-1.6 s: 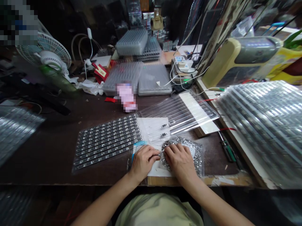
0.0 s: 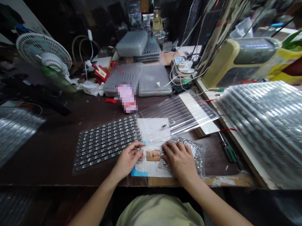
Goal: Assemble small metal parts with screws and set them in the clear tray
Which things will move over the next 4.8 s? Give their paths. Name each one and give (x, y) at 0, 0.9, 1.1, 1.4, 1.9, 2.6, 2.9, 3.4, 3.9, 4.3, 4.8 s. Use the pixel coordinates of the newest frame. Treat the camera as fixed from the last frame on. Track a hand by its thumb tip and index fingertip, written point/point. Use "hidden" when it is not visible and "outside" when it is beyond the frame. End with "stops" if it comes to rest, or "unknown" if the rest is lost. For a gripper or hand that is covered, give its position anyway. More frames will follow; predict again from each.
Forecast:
small metal part: (141, 148) (153, 155) (153, 155) (147, 152) (148, 151) (160, 154) (159, 153) (141, 143) hidden hidden hidden
small metal part: (164, 127) (164, 127) (164, 127) (164, 127) (164, 127) (164, 127) (164, 127) (164, 127) (164, 127) (153, 131) (152, 154)
left hand: (143, 148)/(145, 145) (153, 156)/(154, 154) (153, 156)/(155, 155) (147, 152)/(149, 151) (148, 152)/(150, 150) (160, 156)/(162, 154) (160, 156)/(161, 155) (140, 144)/(142, 141) (156, 130)/(156, 129) (153, 132)/(155, 129) (149, 154)/(152, 152)
right hand: (165, 153)/(164, 147) (169, 154)/(164, 151) (167, 153)/(164, 152) (154, 154)/(154, 155) (160, 151)/(161, 149) (166, 149)/(165, 150) (166, 151)/(163, 149) (154, 155)/(155, 156) (157, 153)/(155, 150) (166, 150)/(166, 149) (166, 148)/(165, 151)

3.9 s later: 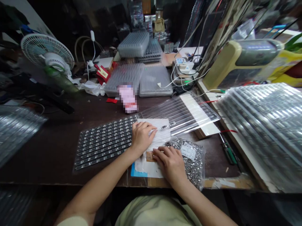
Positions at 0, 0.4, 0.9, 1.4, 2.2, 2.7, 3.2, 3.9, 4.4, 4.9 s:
small metal part: (164, 127) (153, 132) (151, 155) (153, 156) (149, 152) (149, 149) (159, 154) (144, 143) (138, 144) hidden
left hand: (155, 131)/(156, 130) (153, 132)/(155, 130) (149, 155)/(152, 153) (152, 156)/(155, 155) (148, 152)/(149, 151) (149, 149)/(151, 147) (159, 157)/(161, 154) (142, 144)/(143, 142) (136, 144)/(139, 141) (172, 123)/(171, 123)
right hand: (156, 154)/(154, 151) (166, 150)/(165, 150) (165, 149)/(165, 152) (167, 151)/(163, 151) (161, 154)/(159, 148) (166, 153)/(165, 151) (171, 153)/(166, 149) (157, 155)/(156, 156) (152, 156)/(150, 155) (175, 152)/(172, 151)

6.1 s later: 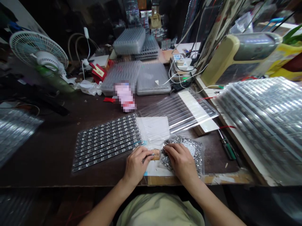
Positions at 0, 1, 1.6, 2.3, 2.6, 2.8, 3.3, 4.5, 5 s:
small metal part: (153, 154) (148, 150) (159, 152) (148, 142) (142, 139) (142, 138) hidden hidden hidden
left hand: (152, 155)/(154, 153) (147, 151)/(149, 149) (159, 155)/(161, 152) (150, 143)/(151, 142) (143, 139)/(144, 138) (142, 138)/(143, 137) (133, 136)/(135, 135) (131, 136)/(133, 138) (116, 147)/(115, 137)
right hand: (167, 150)/(164, 148) (163, 152)/(161, 150) (165, 150)/(164, 150) (166, 150)/(164, 149) (164, 151)/(163, 148) (164, 151)/(163, 149) (165, 151)/(163, 148) (140, 126)/(141, 126) (134, 85)/(131, 81)

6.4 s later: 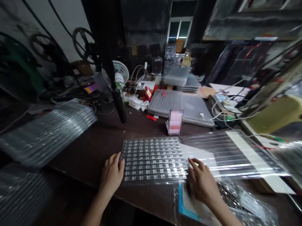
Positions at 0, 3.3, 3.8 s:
empty clear grooved tray: (226, 155) (169, 163) hidden
left hand: (122, 158)/(121, 151) (135, 157)/(132, 147) (193, 157)/(192, 147)
right hand: (189, 165)/(186, 158) (213, 177)/(212, 160) outside

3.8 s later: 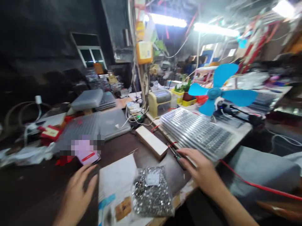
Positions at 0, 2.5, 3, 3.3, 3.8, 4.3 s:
clear tray filled with metal parts: (196, 130) (138, 152) (135, 151) (134, 149) (130, 150) (130, 150)
clear ribbed tray cover: (196, 129) (138, 150) (134, 150) (135, 148) (133, 145) (132, 102)
left hand: (94, 177)/(96, 166) (106, 160)/(106, 157) (110, 171)/(108, 167) (104, 189)/(101, 175) (107, 183)/(106, 171) (101, 182)/(103, 171)
right hand: (182, 159)/(178, 153) (165, 141)/(163, 133) (152, 133)/(152, 128) (149, 132)/(148, 127) (146, 127)/(146, 124) (144, 110)/(147, 106)

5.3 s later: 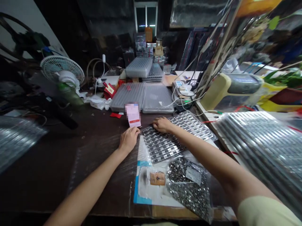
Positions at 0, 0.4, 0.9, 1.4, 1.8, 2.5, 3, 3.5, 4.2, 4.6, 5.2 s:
small metal part: hidden (140, 148) (138, 149) (143, 173) (150, 178) (152, 178) (157, 180) (152, 174) (157, 173) (164, 178) (142, 145)
left hand: (138, 133)/(139, 134) (139, 148)/(141, 149) (136, 149)/(141, 148) (142, 174)/(146, 171) (149, 180)/(151, 177) (150, 179)/(153, 176) (155, 179)/(158, 177) (151, 176)/(153, 174) (156, 174)/(158, 172) (163, 180)/(165, 177) (142, 147)/(143, 144)
right hand: (153, 125)/(150, 124) (154, 128)/(151, 126) (165, 154)/(165, 156) (175, 175)/(175, 178) (166, 178)/(163, 179) (174, 175)/(174, 175) (179, 177)/(178, 179) (159, 178)/(159, 178) (173, 176)/(172, 177) (173, 176)/(174, 179) (164, 178)/(162, 177)

